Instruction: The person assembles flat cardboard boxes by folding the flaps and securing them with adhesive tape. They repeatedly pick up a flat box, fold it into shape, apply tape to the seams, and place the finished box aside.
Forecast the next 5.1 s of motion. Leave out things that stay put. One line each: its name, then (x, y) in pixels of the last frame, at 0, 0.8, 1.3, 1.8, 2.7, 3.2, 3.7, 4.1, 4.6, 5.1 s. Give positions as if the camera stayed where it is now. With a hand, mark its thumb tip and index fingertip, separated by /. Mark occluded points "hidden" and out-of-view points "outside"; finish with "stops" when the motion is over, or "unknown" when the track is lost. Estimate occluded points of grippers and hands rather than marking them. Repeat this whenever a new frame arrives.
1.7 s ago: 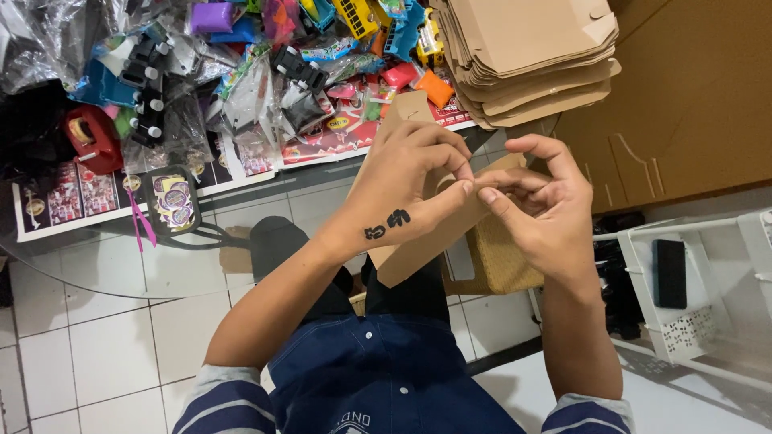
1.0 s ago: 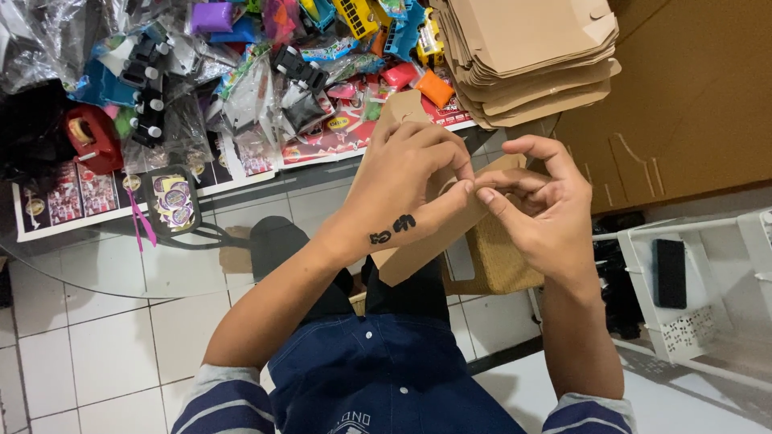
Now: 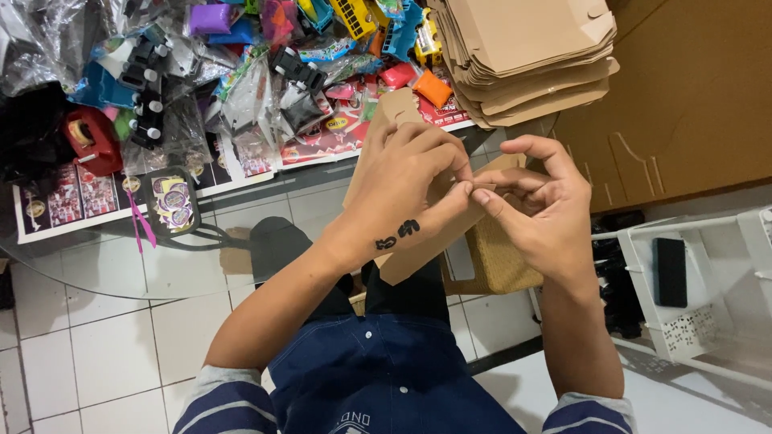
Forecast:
brown cardboard box with round sticker: (425, 199) (429, 196) (429, 195) (430, 193) (422, 192) (417, 192) (411, 158) (387, 161) (393, 158) (330, 164)
left hand: (473, 184)/(460, 188) (461, 182)/(461, 170) (474, 192)/(465, 198) (471, 187)/(463, 192) (469, 179)/(464, 173) (358, 245)/(328, 218) (347, 149)/(384, 151) (254, 133)/(300, 106) (322, 154)/(312, 139) (250, 131)/(256, 120)
right hand: (475, 193)/(502, 151) (477, 188)/(503, 156) (482, 183)/(504, 151) (480, 188)/(484, 186) (485, 183)/(481, 183) (501, 179)/(495, 181) (311, 259)/(325, 266) (300, 250)/(307, 258) (335, 252)/(328, 248) (409, 146)/(411, 133)

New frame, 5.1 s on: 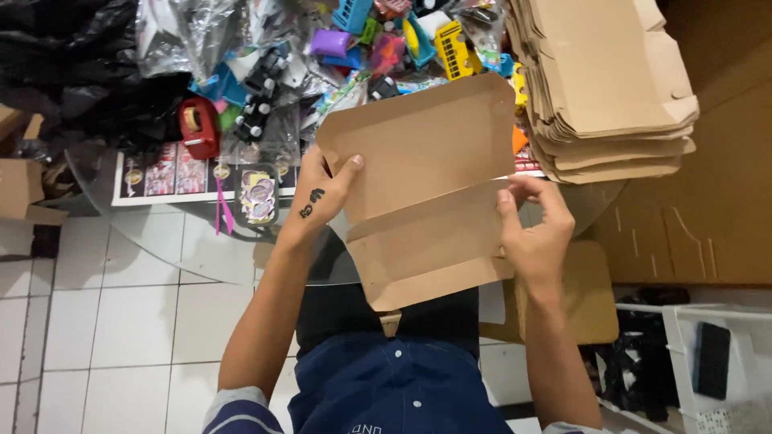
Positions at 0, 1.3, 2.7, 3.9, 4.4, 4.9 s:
brown cardboard box with round sticker: (425, 193) (407, 191) (404, 184) (350, 214) (431, 158) (417, 175)
left hand: (362, 150)/(366, 142) (349, 136)/(338, 107) (335, 126)/(334, 94) (220, 105)/(226, 75) (318, 86)/(307, 43) (337, 129)/(324, 94)
right hand: (502, 191)/(507, 180) (484, 213)/(481, 212) (473, 184)/(472, 179) (513, 255)/(514, 284) (554, 205)/(558, 196) (517, 188)/(513, 184)

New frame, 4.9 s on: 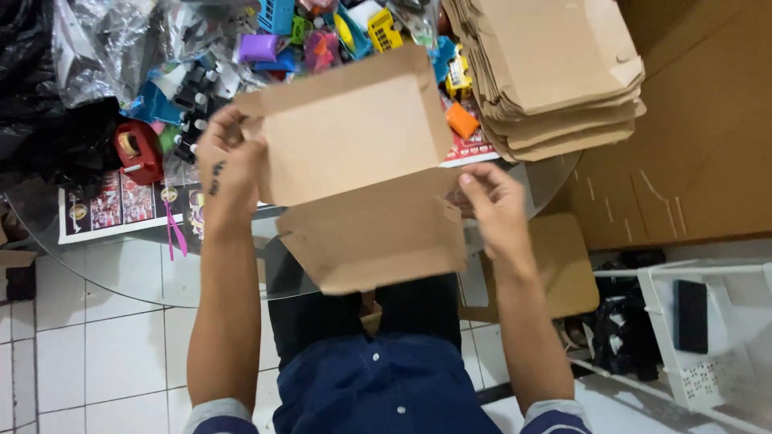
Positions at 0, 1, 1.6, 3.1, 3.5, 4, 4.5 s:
brown cardboard box with round sticker: (359, 175) (415, 161) (422, 165) (368, 166) stops
left hand: (270, 138)/(249, 104) (100, 164)/(116, 172) (101, 164)/(118, 170) (125, 180)/(135, 177) (130, 177)/(138, 175) (121, 172)/(136, 175) (133, 173)/(140, 172)
right hand: (463, 175)/(460, 171) (470, 161)/(472, 163) (472, 166)/(471, 165) (152, 157)/(170, 162) (136, 158)/(160, 156) (126, 162)/(153, 158) (128, 163)/(160, 155)

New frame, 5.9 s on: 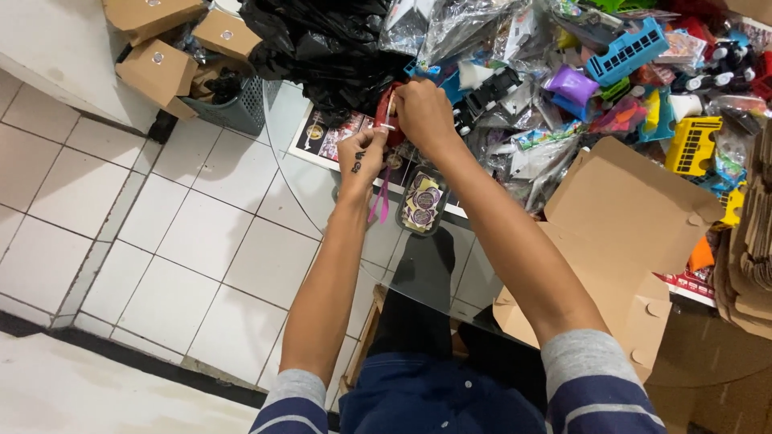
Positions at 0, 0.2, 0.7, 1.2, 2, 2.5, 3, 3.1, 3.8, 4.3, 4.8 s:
piece of clear adhesive tape: hidden hidden hidden hidden hidden hidden hidden hidden hidden (382, 140) (360, 153)
left hand: (384, 129)/(390, 135) (385, 129)/(390, 145) (383, 131)/(390, 144) (383, 130)/(390, 146) (381, 132)/(390, 138) (381, 131)/(388, 137) (380, 140)/(384, 154) (380, 143)/(384, 154) (384, 132)/(385, 137) (382, 139)/(385, 142) (352, 153)/(365, 157)
right hand: (396, 92)/(406, 115) (399, 92)/(406, 116) (378, 97)/(396, 106) (389, 99)/(404, 108) (397, 94)/(397, 113) (396, 94)/(405, 114) (398, 97)/(402, 117) (403, 101)/(405, 118) (394, 103)/(395, 95) stops

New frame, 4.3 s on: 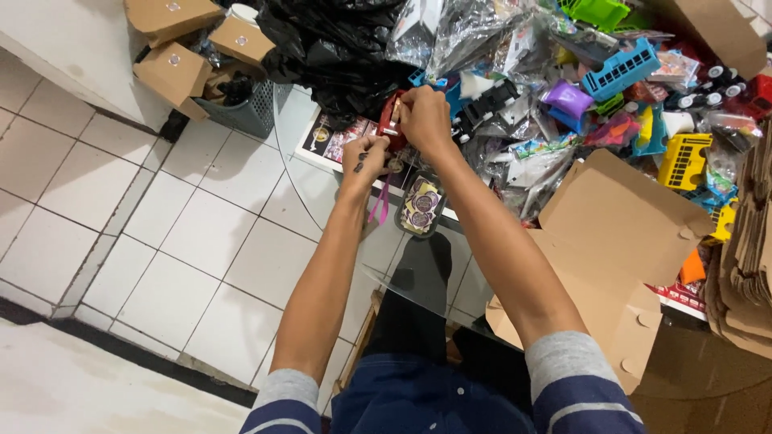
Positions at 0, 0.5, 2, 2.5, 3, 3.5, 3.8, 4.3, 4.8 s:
piece of clear adhesive tape: (387, 141) (366, 149) (419, 245) (421, 237) (437, 239) (446, 242) (448, 240) (453, 227) hidden
left hand: (387, 139)/(391, 143) (358, 148)/(370, 154) (416, 250)/(428, 249) (427, 243)/(417, 234) (433, 242)/(445, 238) (442, 254)/(450, 245) (443, 254)/(453, 243) (448, 241)/(451, 231) (390, 212)/(398, 242)
right hand: (400, 106)/(402, 99) (399, 108)/(399, 96) (423, 248)/(425, 248) (422, 238)/(412, 230) (438, 239)/(435, 223) (447, 241)/(447, 233) (446, 240)/(446, 232) (461, 219)/(455, 223) (466, 220)/(456, 259)

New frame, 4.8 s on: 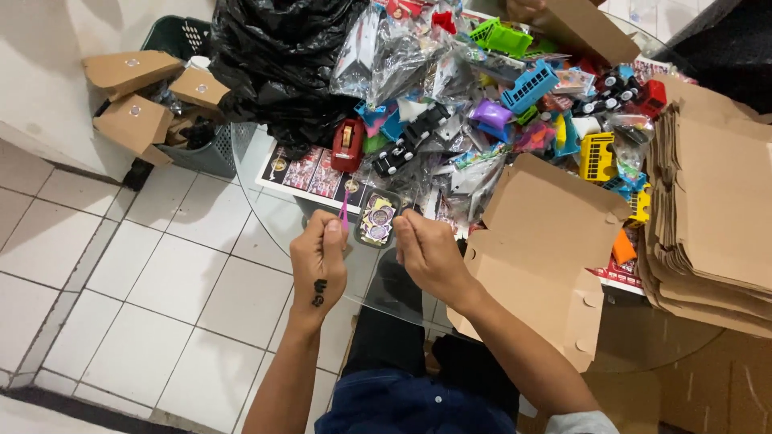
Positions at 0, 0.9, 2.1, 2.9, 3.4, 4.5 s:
left hand: (332, 217)/(343, 244) (338, 138)/(338, 152) (337, 160)/(343, 167) stops
right hand: (399, 217)/(398, 254) (345, 227)/(324, 220) (348, 148)/(359, 153) (348, 144)/(350, 147) (352, 158)/(347, 152) (350, 160)/(347, 152)

